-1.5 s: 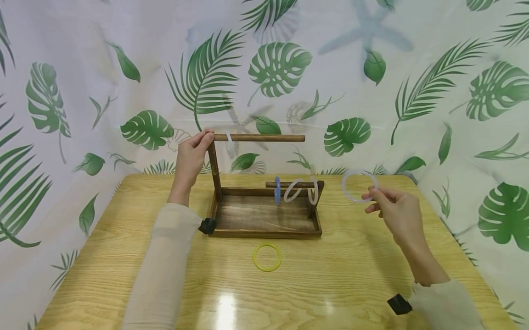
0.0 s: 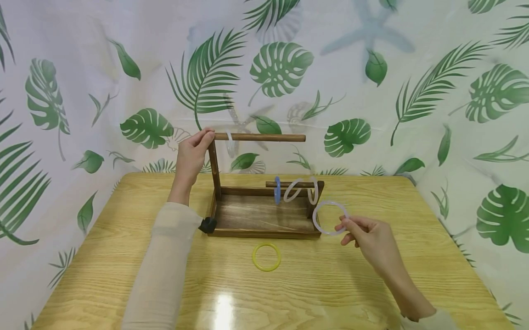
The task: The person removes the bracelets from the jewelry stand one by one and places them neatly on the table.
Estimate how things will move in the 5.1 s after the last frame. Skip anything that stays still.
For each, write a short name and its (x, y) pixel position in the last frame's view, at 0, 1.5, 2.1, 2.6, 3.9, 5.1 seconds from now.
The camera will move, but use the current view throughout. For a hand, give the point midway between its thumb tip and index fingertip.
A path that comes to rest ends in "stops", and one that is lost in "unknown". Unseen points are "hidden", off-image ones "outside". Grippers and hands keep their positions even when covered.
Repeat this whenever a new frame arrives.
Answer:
lavender bangle bracelet: (331, 218) (300, 243) (295, 250) (297, 252) stops
right hand: (342, 215) (314, 237) (309, 242) (311, 244) stops

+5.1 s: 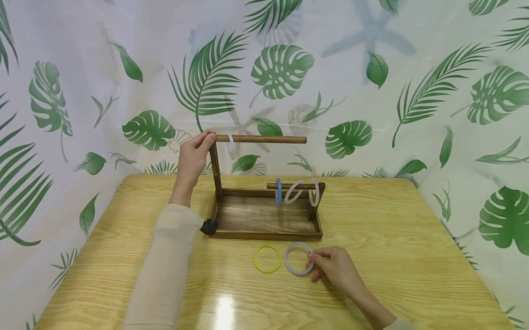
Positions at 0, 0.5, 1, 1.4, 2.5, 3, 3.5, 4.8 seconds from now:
right hand: (312, 250) (312, 248) (311, 249) (310, 250) (313, 239) (311, 227) (307, 214) (293, 170)

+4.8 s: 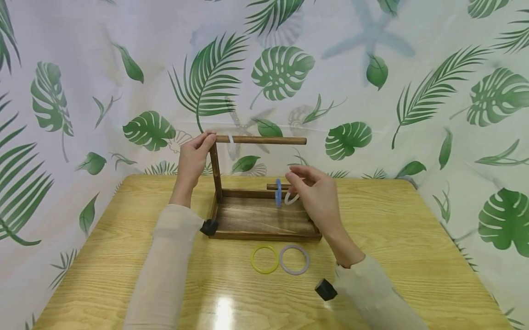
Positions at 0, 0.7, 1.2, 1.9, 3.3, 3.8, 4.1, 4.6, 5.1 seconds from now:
right hand: (293, 171) (286, 160) (278, 156) (267, 154) (243, 152) (241, 152) (243, 152) (247, 153) (252, 153)

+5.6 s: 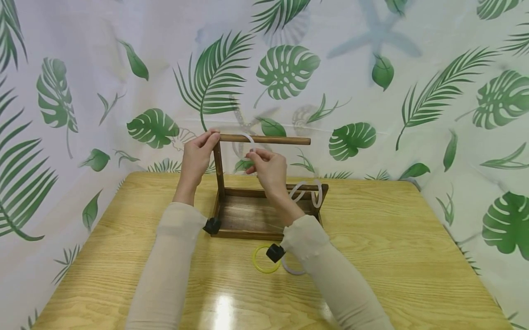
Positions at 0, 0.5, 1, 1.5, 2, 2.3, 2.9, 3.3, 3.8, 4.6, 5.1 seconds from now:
white translucent bangle bracelet: (243, 147) (249, 146) (255, 147) (261, 148) (267, 147) (270, 148) (277, 149) (284, 149) (293, 149) (309, 151) (325, 155)
right hand: (258, 153) (264, 152) (269, 154) (275, 154) (282, 153) (284, 153) (290, 153) (296, 153) (304, 153) (319, 153) (333, 156)

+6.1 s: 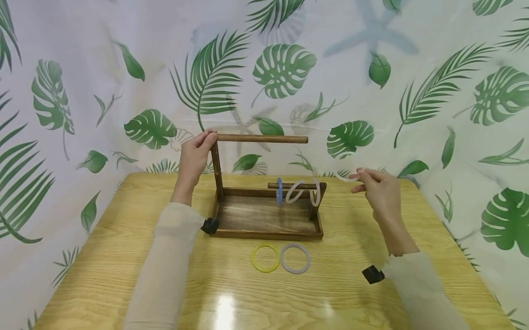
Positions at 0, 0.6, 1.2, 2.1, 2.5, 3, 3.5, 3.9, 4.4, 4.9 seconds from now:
white translucent bangle bracelet: (348, 165) (363, 177) (371, 193) (364, 210) (355, 220) (348, 228) (340, 234) (336, 242) (333, 249) (331, 252)
right hand: (356, 170) (370, 180) (378, 193) (372, 209) (363, 218) (356, 223) (349, 228) (346, 235) (343, 242) (342, 245)

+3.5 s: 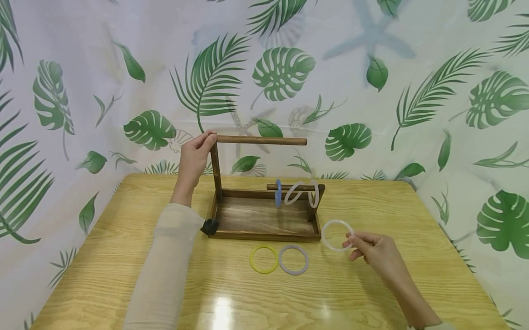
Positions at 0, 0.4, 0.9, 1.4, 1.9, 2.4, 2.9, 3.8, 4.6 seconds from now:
white translucent bangle bracelet: (338, 236) (334, 243) (331, 251) (329, 253) (328, 256) (327, 258) (326, 260) stops
right hand: (347, 230) (344, 236) (341, 243) (340, 247) (338, 249) (336, 251) (336, 254) stops

